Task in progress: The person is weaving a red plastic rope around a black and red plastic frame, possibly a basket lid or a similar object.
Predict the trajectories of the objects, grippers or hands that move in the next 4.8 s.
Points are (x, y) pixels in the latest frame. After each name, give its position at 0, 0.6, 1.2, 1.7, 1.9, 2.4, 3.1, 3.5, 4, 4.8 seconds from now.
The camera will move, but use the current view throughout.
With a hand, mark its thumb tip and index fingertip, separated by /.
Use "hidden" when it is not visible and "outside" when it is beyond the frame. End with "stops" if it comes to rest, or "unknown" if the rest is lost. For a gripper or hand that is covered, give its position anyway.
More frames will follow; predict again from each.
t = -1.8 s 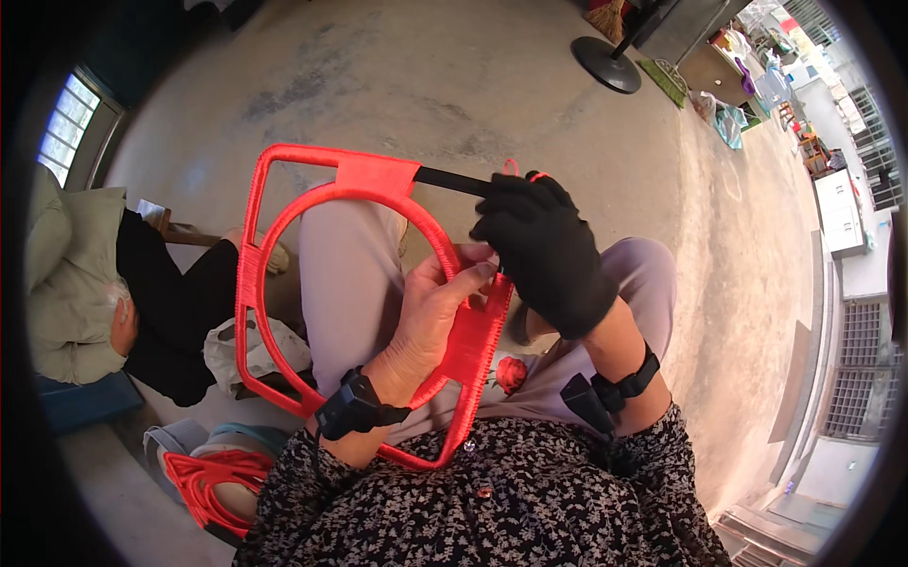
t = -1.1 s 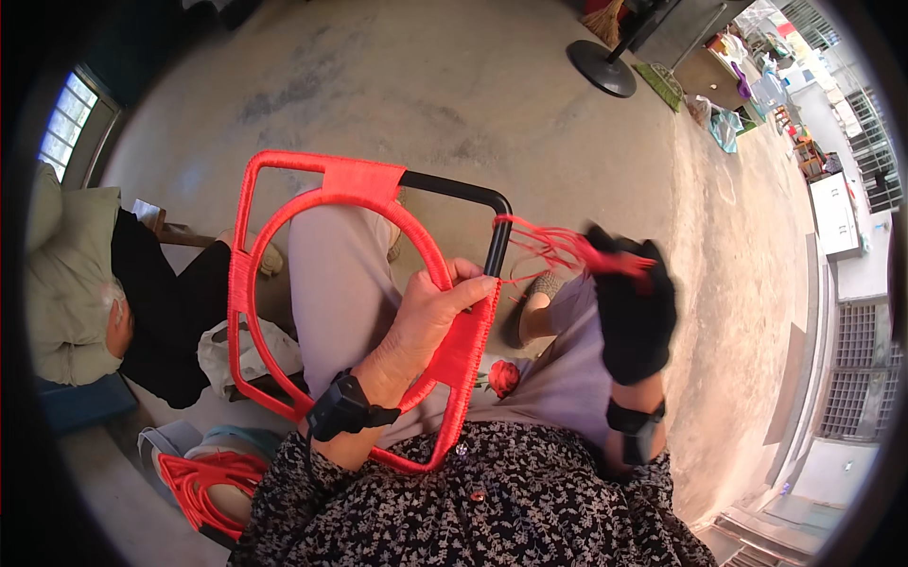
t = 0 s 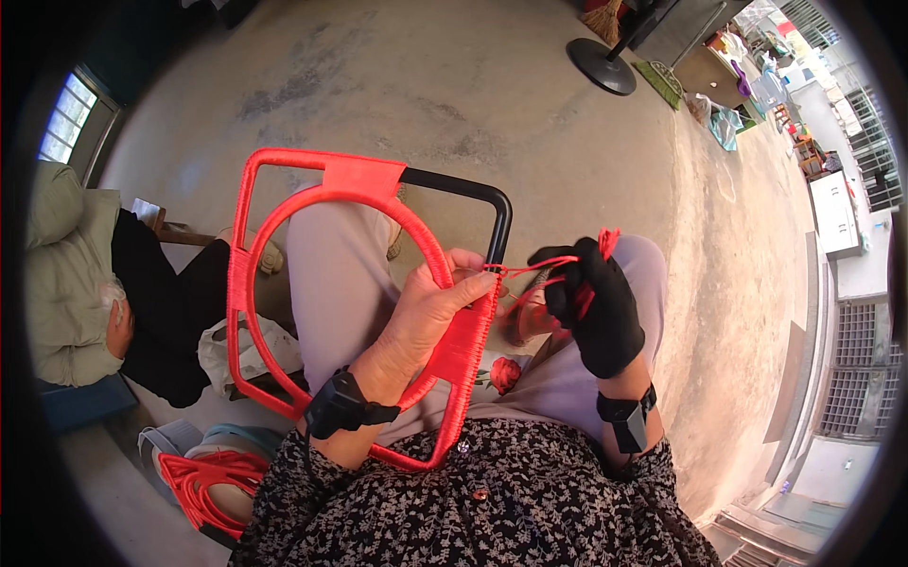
red and black plastic frame: (357, 296) (361, 295) (362, 292) (599, 219) (565, 248) (458, 253) (504, 252) (498, 250) (511, 243) (543, 263)
red plastic rope bundle: (596, 266) (685, 297) (681, 307) (676, 309) (674, 309) (662, 320) (667, 318) (661, 334) (632, 313) (622, 300)
left hand: (490, 279)/(484, 266) (483, 262)/(484, 276) (521, 275)/(510, 285) (722, 432)/(728, 364) (663, 361)/(655, 274) (463, 332)/(465, 252) (515, 337)/(503, 266) (513, 293)/(498, 248) (542, 306)/(526, 255) unknown
right hand: (596, 242)/(560, 266) (701, 263)/(690, 257) (672, 293)/(663, 289) (656, 288)/(648, 280) (657, 274)/(649, 270) (641, 310)/(636, 306) (648, 305)/(644, 306) (637, 322)/(633, 317) (606, 306)/(604, 300) (605, 296)/(602, 300)

